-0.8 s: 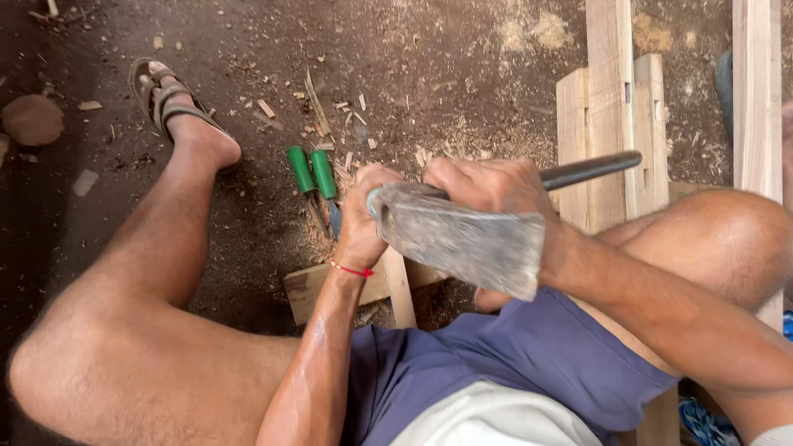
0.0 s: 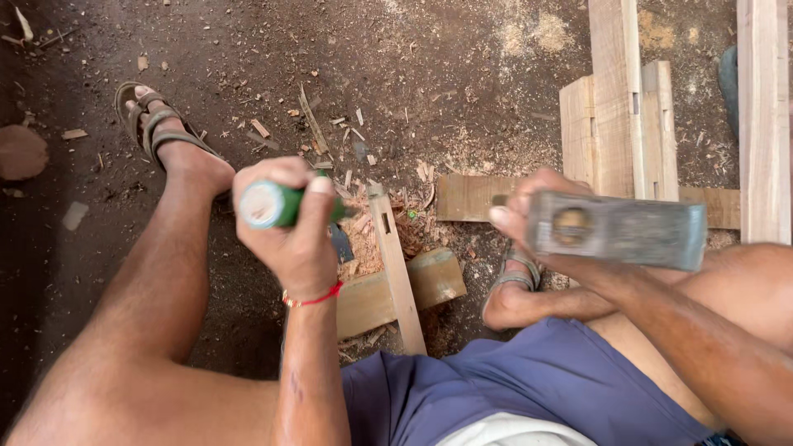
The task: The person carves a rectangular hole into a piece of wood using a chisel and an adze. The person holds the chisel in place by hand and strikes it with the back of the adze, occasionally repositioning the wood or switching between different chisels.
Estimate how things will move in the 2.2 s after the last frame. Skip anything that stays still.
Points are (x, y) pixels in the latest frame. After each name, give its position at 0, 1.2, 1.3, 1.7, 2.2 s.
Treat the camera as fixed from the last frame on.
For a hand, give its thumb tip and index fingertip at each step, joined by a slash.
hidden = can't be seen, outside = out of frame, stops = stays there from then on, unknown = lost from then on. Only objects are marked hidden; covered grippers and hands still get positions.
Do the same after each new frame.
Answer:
steel adze with dark handle: (595, 227) (581, 130) (581, 128) (593, 131) (582, 123)
narrow green-handled chisel: (295, 206) (310, 183) (324, 175) (355, 193) (355, 193)
left hand: (324, 183)/(298, 184) (333, 166)/(319, 175) (345, 160)/(328, 163) (319, 175)/(309, 165) (312, 190)/(289, 183)
right hand: (500, 218)/(518, 215) (521, 138)/(538, 131) (521, 134)/(537, 124) (523, 136)/(540, 126) (533, 125)/(553, 121)

